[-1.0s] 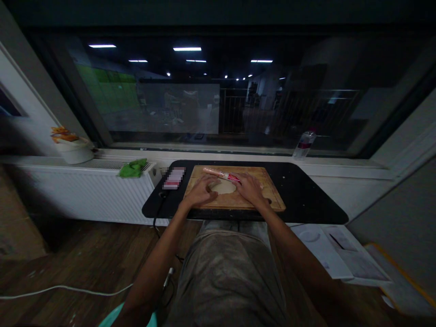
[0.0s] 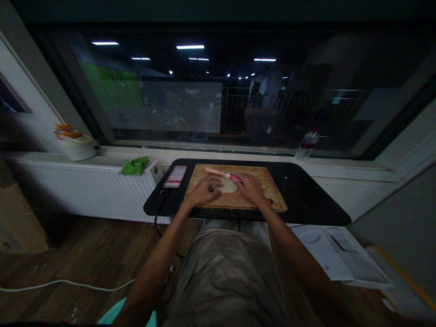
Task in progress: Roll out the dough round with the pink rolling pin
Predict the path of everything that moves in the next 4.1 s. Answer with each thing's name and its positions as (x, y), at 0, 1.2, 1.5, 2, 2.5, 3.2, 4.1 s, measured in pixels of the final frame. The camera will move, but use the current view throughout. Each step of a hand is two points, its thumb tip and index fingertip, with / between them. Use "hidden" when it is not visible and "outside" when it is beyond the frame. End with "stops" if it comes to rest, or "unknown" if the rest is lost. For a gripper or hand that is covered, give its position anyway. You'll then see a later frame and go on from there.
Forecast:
left hand: (219, 192)/(222, 186) (220, 192)/(223, 189) (217, 192)/(222, 193) (219, 191)/(222, 191) (220, 191)/(223, 192) stops

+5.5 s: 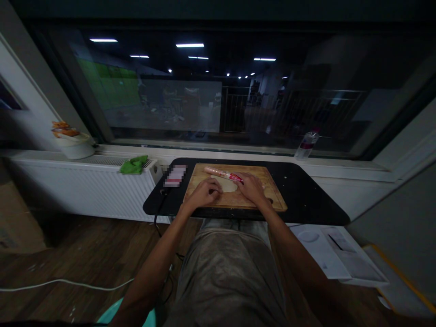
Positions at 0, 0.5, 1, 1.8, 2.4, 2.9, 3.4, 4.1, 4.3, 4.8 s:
pink rolling pin: (232, 177) (231, 177) (230, 183) (229, 189) (230, 188) (229, 186) (229, 189) (229, 186) (228, 184) (229, 182)
left hand: (218, 192)/(223, 195) (216, 187)/(222, 187) (211, 183)/(217, 179) (208, 193)/(218, 189) (210, 189)/(219, 185) (212, 179)/(213, 173) (214, 182)/(215, 186) (215, 179)/(215, 180) (214, 176)/(215, 173) (212, 176)/(211, 181)
right hand: (235, 180)/(231, 173) (234, 179)/(232, 174) (231, 182)/(229, 179) (230, 188)/(225, 187) (229, 183)/(226, 185) (231, 176)/(231, 177) (235, 180)/(235, 183) (233, 176)/(233, 179) (232, 174)/(231, 175) (250, 172)/(250, 175)

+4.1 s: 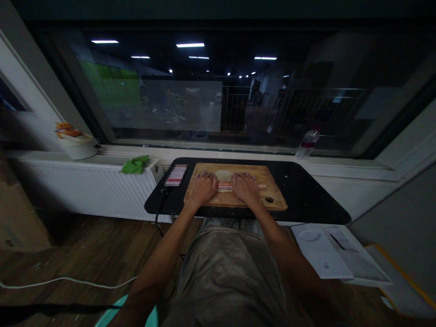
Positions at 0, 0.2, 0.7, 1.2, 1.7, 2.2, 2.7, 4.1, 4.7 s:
left hand: (215, 178)/(216, 180) (215, 176)/(216, 173) (213, 176)/(211, 181) (206, 174)/(206, 178) (209, 182)/(206, 185) stops
right hand: (234, 176)/(234, 179) (232, 174)/(232, 175) (251, 172)/(250, 174) (249, 173)/(242, 170) (251, 179)/(246, 175) (253, 183)/(246, 177) (251, 180)/(245, 175) (250, 180)/(245, 181) (251, 180)/(245, 180)

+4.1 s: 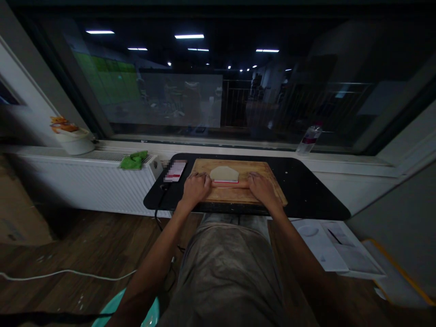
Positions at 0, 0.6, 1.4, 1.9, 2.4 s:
right hand: (250, 175)/(245, 177) (251, 176)/(245, 176) (250, 174)/(245, 173) (251, 176)/(245, 174) (241, 179)/(238, 178)

